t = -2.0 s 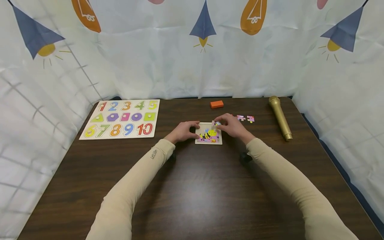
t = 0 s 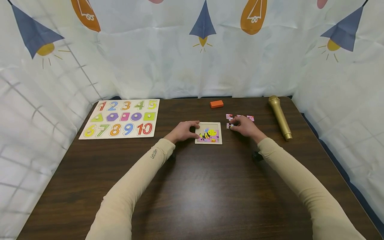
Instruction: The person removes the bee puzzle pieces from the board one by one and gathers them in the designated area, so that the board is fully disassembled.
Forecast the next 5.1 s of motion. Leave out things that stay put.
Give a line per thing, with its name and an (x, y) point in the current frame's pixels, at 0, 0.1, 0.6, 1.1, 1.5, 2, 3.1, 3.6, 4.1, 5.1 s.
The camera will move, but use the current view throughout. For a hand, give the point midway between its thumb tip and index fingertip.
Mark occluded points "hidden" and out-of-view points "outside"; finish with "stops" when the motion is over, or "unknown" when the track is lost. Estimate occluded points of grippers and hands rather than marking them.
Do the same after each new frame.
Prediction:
right hand: (226, 126) (226, 126) (226, 126) (223, 125) (210, 128) (201, 133) stops

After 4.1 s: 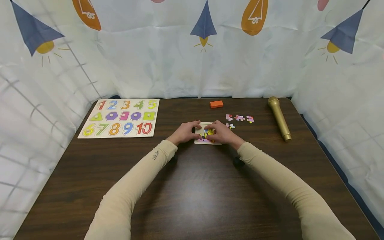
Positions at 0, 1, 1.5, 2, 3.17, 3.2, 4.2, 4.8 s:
jigsaw piece with striped bee body: (206, 133) (206, 133) (206, 133) (207, 133) (211, 131) (212, 131) (242, 129) (241, 129)
right hand: (200, 135) (200, 135) (200, 135) (200, 135) (204, 133) (204, 132) (235, 131) (236, 130)

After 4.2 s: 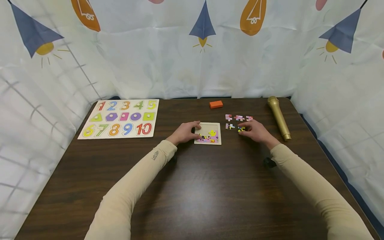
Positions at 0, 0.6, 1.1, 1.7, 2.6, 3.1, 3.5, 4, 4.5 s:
right hand: (235, 130) (235, 130) (234, 129) (235, 129) (217, 130) (206, 135) stops

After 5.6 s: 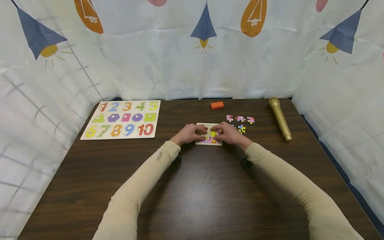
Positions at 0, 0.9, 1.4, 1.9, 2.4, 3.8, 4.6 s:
jigsaw piece with yellow bee face: (214, 133) (215, 134) (214, 134) (221, 128) (244, 125) (252, 130) (252, 130)
right hand: (207, 135) (208, 134) (209, 133) (217, 128) (240, 125) (249, 130) (249, 130)

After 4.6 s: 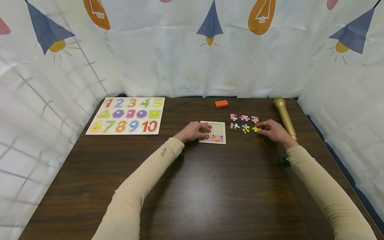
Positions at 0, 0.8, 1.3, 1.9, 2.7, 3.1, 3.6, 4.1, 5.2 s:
left hand: (204, 135) (201, 132) (197, 133) stops
right hand: (253, 129) (249, 125) (224, 124) (199, 135) (197, 137) stops

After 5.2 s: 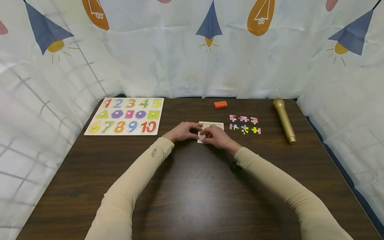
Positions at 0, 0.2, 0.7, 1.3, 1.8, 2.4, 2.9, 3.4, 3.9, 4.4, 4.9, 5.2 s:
pink corner jigsaw piece with bee tail: (202, 136) (202, 136) (204, 134) (219, 134) (233, 136) (232, 136) (232, 136) (232, 136) (232, 136) (233, 136) hidden hidden
right hand: (195, 139) (196, 138) (198, 134) (212, 132) (226, 137) (226, 137) (228, 138) (227, 137) (227, 137) (226, 134) (207, 135) (202, 138)

